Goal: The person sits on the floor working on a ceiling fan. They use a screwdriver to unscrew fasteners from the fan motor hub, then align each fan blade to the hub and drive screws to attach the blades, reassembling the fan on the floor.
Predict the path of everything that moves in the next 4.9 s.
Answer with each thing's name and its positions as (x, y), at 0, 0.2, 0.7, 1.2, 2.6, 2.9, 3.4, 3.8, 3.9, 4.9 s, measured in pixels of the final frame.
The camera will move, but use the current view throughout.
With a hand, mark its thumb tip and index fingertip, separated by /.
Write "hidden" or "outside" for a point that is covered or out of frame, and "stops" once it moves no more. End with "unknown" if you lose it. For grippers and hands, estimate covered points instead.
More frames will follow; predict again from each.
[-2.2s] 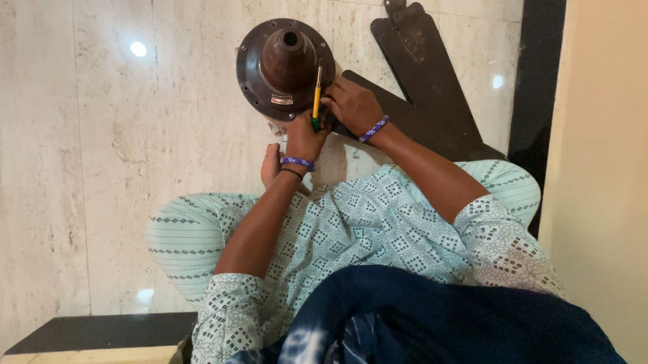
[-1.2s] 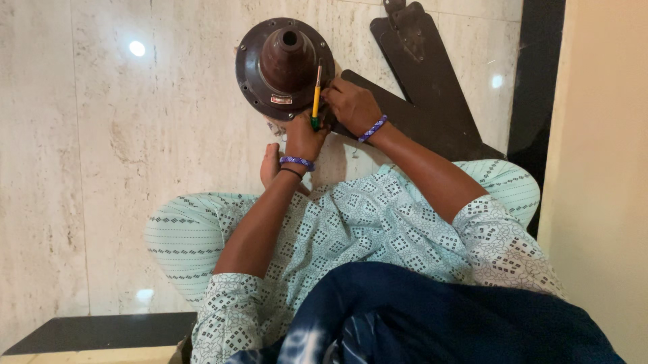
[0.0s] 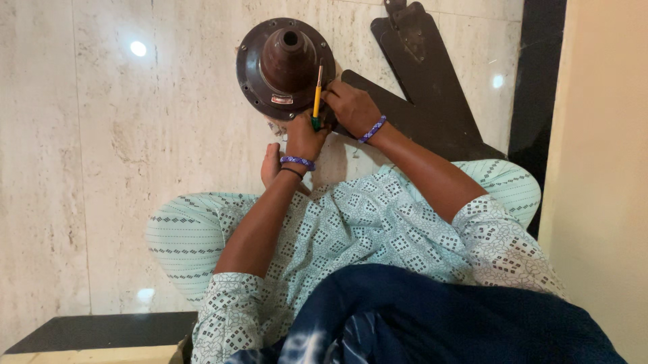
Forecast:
yellow and green screwdriver: (317, 104) (315, 109) (312, 107) (317, 110) (285, 81) (284, 82) (313, 89) (337, 104) (337, 105) (330, 110)
small metal screw: hidden hidden hidden hidden hidden (322, 137) (347, 74) (341, 74) (337, 76) hidden
left hand: (328, 128)/(318, 123) (326, 131)/(316, 127) (323, 129)/(313, 126) (325, 133)/(318, 124) (305, 99)/(290, 92) (304, 100)/(288, 90) (328, 102)/(316, 101) (340, 124)/(331, 119) (339, 125)/(332, 119) (339, 128)/(330, 128)
right hand: (327, 102)/(324, 97) (321, 107)/(325, 103) (321, 102)/(322, 97) (320, 103)/(325, 101) (333, 150)/(330, 148) (333, 146)/(329, 141) (350, 74)/(351, 68) (347, 74)/(346, 72) (347, 76)/(345, 73) (341, 80)/(337, 81)

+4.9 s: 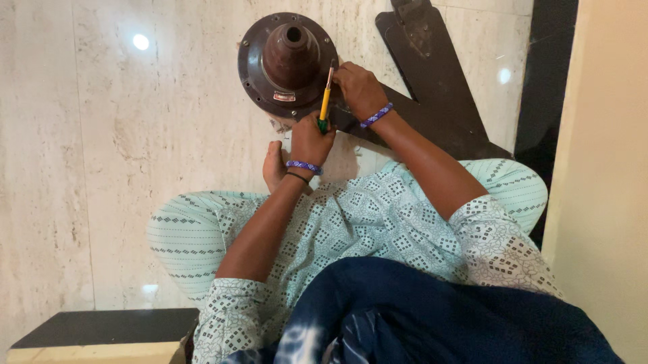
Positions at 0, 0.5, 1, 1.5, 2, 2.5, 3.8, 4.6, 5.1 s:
yellow and green screwdriver: (325, 107) (326, 111) (326, 108) (324, 105) (323, 101) (281, 82) (277, 78) (280, 77) (283, 66)
small metal screw: hidden hidden hidden hidden (344, 60) (354, 58) (352, 58) (331, 68) (334, 61)
left hand: (334, 126)/(325, 126) (336, 128)/(326, 130) (335, 127)/(325, 129) (334, 124)/(325, 125) (328, 117)/(319, 115) (304, 105)/(278, 87) (294, 108)/(273, 87) (296, 108)/(275, 86) (299, 98)/(278, 74)
right hand: (337, 77)/(333, 78) (334, 83)/(336, 85) (334, 83)/(337, 75) (333, 76)/(338, 74) (344, 62)/(349, 59) (352, 57)/(360, 51) (350, 59)/(354, 53) (334, 74)/(336, 69) (338, 67)/(339, 65)

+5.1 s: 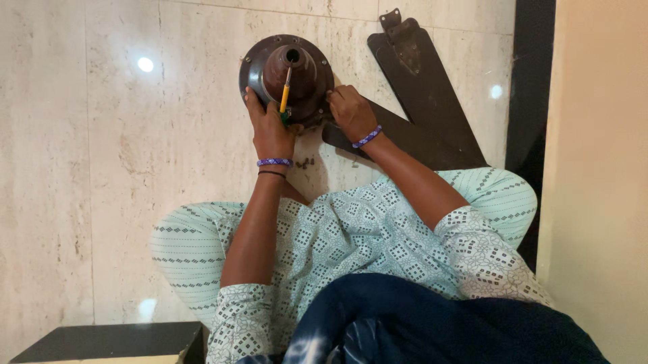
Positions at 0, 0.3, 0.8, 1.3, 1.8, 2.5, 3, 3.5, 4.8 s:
yellow and green screwdriver: (283, 102) (284, 103) (286, 102) (288, 98) (287, 97) (289, 94) (292, 90) (293, 87) (299, 79)
small metal screw: (328, 96) (329, 97) (327, 96) (330, 94) (332, 89) (335, 85) (334, 84) (337, 79) (344, 68)
left hand: (298, 128)/(279, 109) (298, 128)/(279, 109) (295, 127)/(280, 108) (300, 127)/(281, 105) (300, 125)/(282, 105) (302, 121)/(284, 100) (303, 117)/(285, 99) (304, 115)/(286, 98) (315, 84)/(295, 86)
right hand: (331, 101)/(332, 99) (330, 101)/(333, 100) (333, 107)/(331, 99) (335, 104)/(332, 98) (334, 97)/(335, 94) (337, 93)/(339, 91) (335, 90)/(341, 85) (340, 91)/(339, 79) (348, 62)/(346, 55)

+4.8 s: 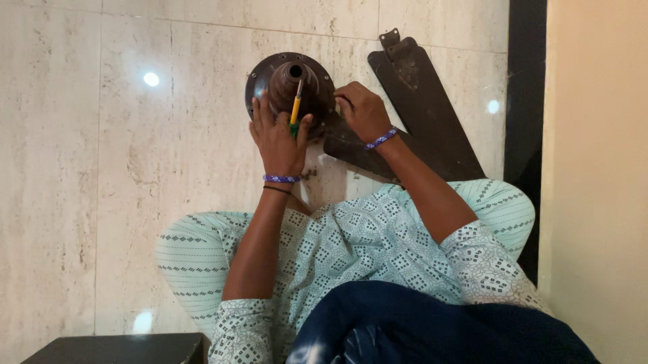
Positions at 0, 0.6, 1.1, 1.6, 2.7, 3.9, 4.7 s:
yellow and green screwdriver: (295, 114) (299, 112) (389, 79) (359, 103) (343, 109) (353, 111) (346, 109)
left hand: (309, 119)/(292, 120) (298, 110)/(296, 84) (312, 126)/(267, 93) (308, 133)/(266, 100) stops
right hand: (338, 100)/(336, 94) (316, 148)/(309, 135) (411, 87)/(416, 67) (376, 109)/(373, 99) (360, 117)/(350, 113) (359, 112)/(367, 105) (355, 109)/(355, 99)

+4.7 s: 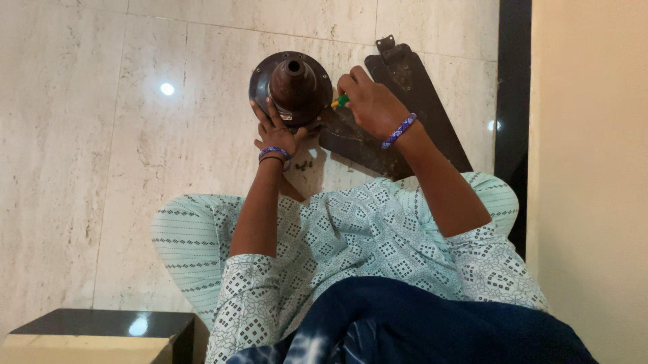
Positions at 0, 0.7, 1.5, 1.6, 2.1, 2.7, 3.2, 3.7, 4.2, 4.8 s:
right hand: (346, 103)/(347, 92) (342, 101)/(348, 89) (341, 106)/(346, 94) (343, 102)/(351, 89) (346, 101)/(352, 89) (345, 102)/(353, 93) (347, 102)/(360, 95) (352, 98)/(366, 95) (345, 107)/(357, 99) (346, 106)/(354, 96)

